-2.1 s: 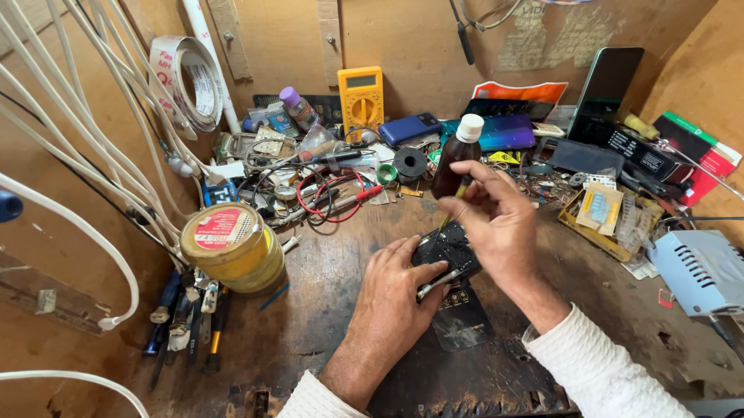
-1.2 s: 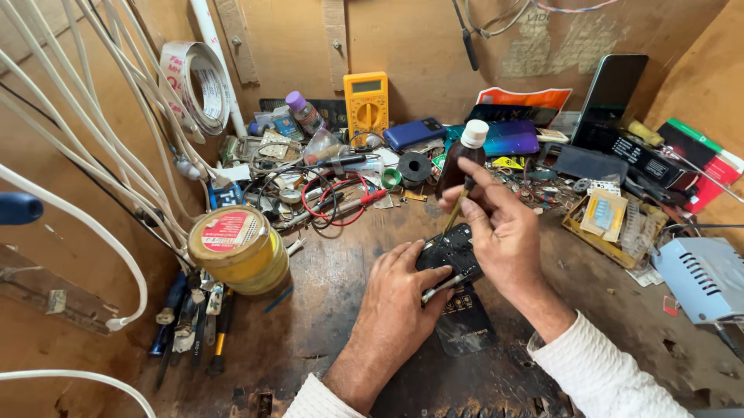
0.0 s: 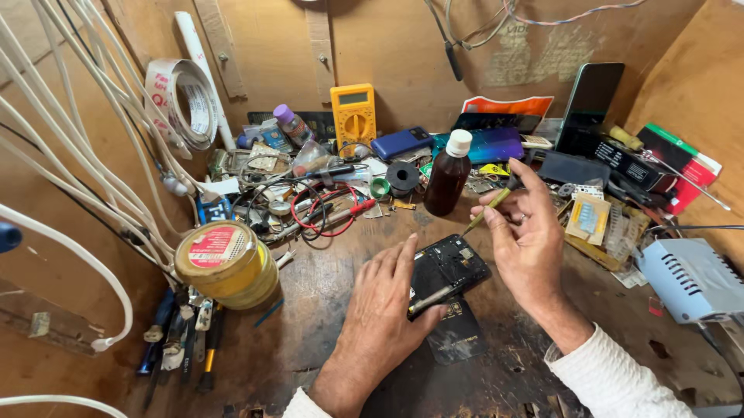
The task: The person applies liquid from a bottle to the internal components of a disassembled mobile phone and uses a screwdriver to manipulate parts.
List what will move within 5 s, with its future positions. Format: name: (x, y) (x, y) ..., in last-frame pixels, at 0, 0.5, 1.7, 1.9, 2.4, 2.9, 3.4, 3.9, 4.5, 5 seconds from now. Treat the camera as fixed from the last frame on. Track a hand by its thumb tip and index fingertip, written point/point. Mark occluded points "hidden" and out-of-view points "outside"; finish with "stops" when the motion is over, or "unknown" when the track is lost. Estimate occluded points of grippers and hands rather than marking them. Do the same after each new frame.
yellow-green precision screwdriver: (492, 206) (484, 209) (462, 211) (465, 213) (468, 211) (470, 214) (465, 213) (464, 210) (463, 212) (460, 207)
left hand: (438, 311)/(408, 235) (438, 307)/(411, 236) (437, 307)/(408, 240) (437, 309)/(410, 239) (428, 307)/(409, 237) stops
right hand: (487, 210)/(513, 162) (479, 216)/(499, 171) (447, 220)/(461, 178) (451, 219)/(465, 173) (460, 220)/(471, 173) (463, 207)/(471, 175) (464, 207)/(466, 169) (455, 219)/(463, 173) (458, 205)/(458, 171) (451, 214)/(458, 170)

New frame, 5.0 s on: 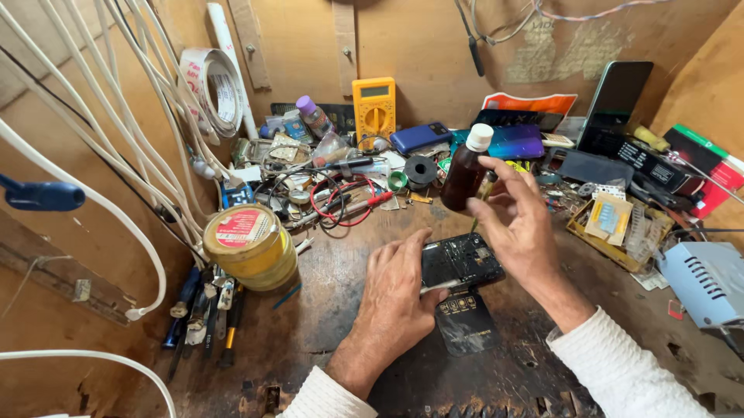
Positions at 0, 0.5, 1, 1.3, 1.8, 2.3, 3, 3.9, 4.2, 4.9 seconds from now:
yellow-green precision screwdriver: (481, 200) (493, 201) (504, 203) (499, 204) (494, 204) stops
right hand: (472, 207)/(481, 162) (485, 206)/(499, 158) (499, 208)/(524, 162) (493, 209)/(512, 166) (484, 206)/(500, 165) (483, 210)/(492, 164) (491, 199)/(497, 159) (475, 214)/(499, 165) (482, 206)/(496, 160) (488, 193)/(496, 156)

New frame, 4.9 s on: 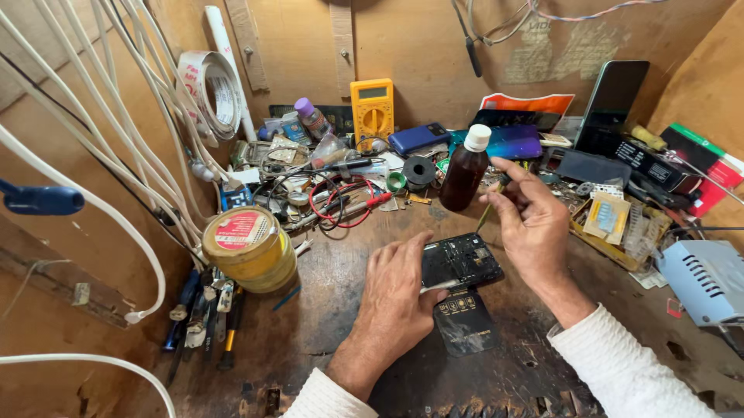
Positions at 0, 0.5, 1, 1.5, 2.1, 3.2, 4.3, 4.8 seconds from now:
right hand: (486, 194)/(493, 158) (486, 198)/(492, 160) (481, 203)/(493, 159) (489, 206)/(501, 160) (491, 207)/(517, 159) (482, 211)/(497, 162) (490, 208)/(524, 158) (471, 224)/(499, 175)

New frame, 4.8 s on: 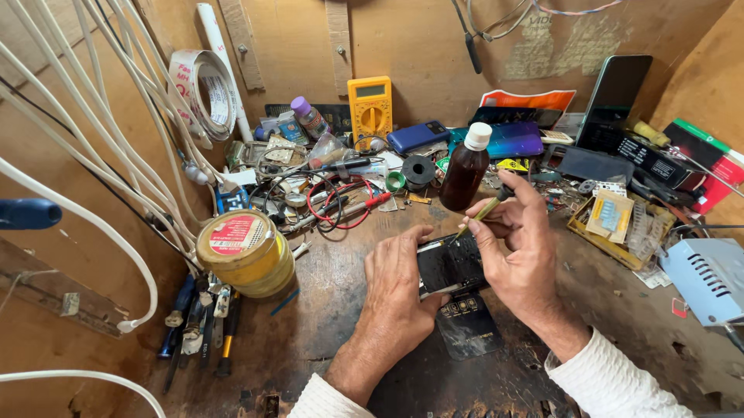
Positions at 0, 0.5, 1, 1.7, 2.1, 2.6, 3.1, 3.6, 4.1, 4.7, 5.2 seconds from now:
yellow-green precision screwdriver: (481, 214) (471, 219) (475, 220) (470, 220) (472, 211) (511, 220) (514, 225) (501, 243) (500, 248) (495, 252) (491, 254)
black inner phone cover plate: (457, 261) (455, 263) (457, 263) (454, 264) (458, 264) (469, 260) (472, 256) (466, 255) stops
left hand: (444, 300)/(429, 229) (443, 301)/(430, 229) (444, 302)/(430, 231) (445, 301)/(430, 231) (445, 303)/(436, 239) (449, 303)/(456, 277) stops
right hand: (472, 225)/(500, 174) (461, 229)/(484, 184) (467, 226)/(492, 183) (460, 232)/(475, 185) (461, 220)/(477, 176) (512, 218)/(539, 174) (515, 227)/(539, 185) (501, 245)/(517, 204) (499, 252)/(516, 208) (491, 257)/(506, 216) (494, 258)/(501, 217)

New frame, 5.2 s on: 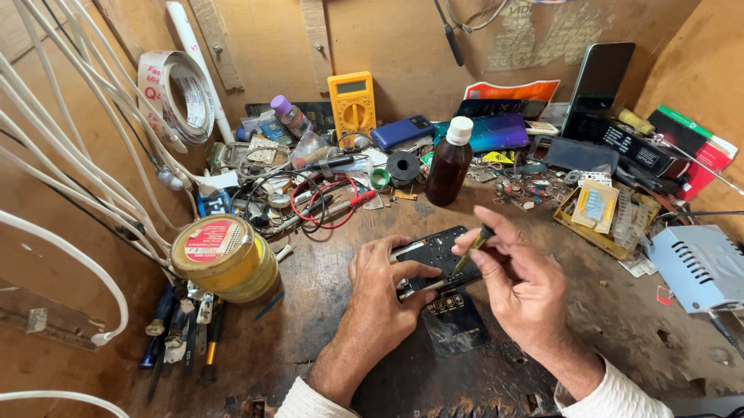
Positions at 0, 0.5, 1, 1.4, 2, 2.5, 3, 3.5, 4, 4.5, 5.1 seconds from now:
yellow-green precision screwdriver: (471, 251) (472, 252) (469, 248) (506, 218) (508, 213) (503, 214) (507, 213) (519, 211) stops
disassembled black phone: (421, 265) (420, 266) (421, 265) (425, 262) (417, 237) stops
black inner phone cover plate: (444, 252) (443, 253) (444, 253) (452, 254) (439, 231) stops
left hand: (432, 300)/(435, 276) (431, 299)/(435, 275) (433, 299)/(434, 275) (433, 294)/(430, 254) (416, 269)/(413, 204) (416, 265)/(413, 205) (419, 267)/(412, 204) (419, 267)/(406, 204) (421, 268)/(406, 207) stops
right hand: (474, 254)/(479, 213) (475, 257)/(482, 216) (461, 253)/(471, 210) (509, 214)/(532, 170) (511, 211)/(540, 173) (504, 214)/(532, 178) (503, 216)/(538, 177) (516, 210)/(556, 175) stops

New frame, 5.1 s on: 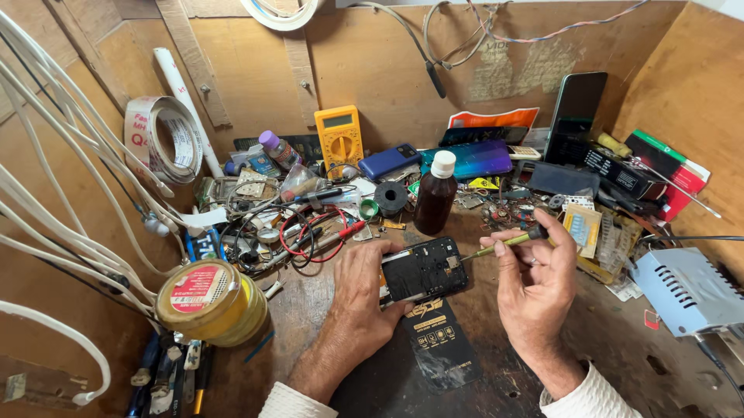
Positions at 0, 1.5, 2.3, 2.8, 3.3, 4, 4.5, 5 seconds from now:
yellow-green precision screwdriver: (503, 245) (567, 229) (569, 230) (568, 233) (567, 230) (564, 233) (549, 233) (496, 249)
disassembled black phone: (403, 274) (453, 319) (453, 319) (453, 319) (453, 319) (453, 319) (453, 319) (412, 312)
black inner phone cover plate: (424, 267) (435, 262) (486, 253) (486, 257) (480, 250) (480, 247) (428, 269) (424, 283)
left hand: (409, 308)/(395, 248) (413, 288)/(411, 251) (442, 272)/(470, 248) (447, 274)/(468, 250) (447, 275)/(464, 245) (442, 271)/(464, 242) (411, 295)/(410, 267) (422, 312)/(391, 260)
right hand: (502, 244)/(536, 211) (565, 220)/(610, 205) (569, 222)/(618, 203) (567, 222)/(616, 203) (562, 225)/(610, 205) (561, 224)/(609, 202) (547, 227)/(590, 202) (494, 238)/(505, 206)

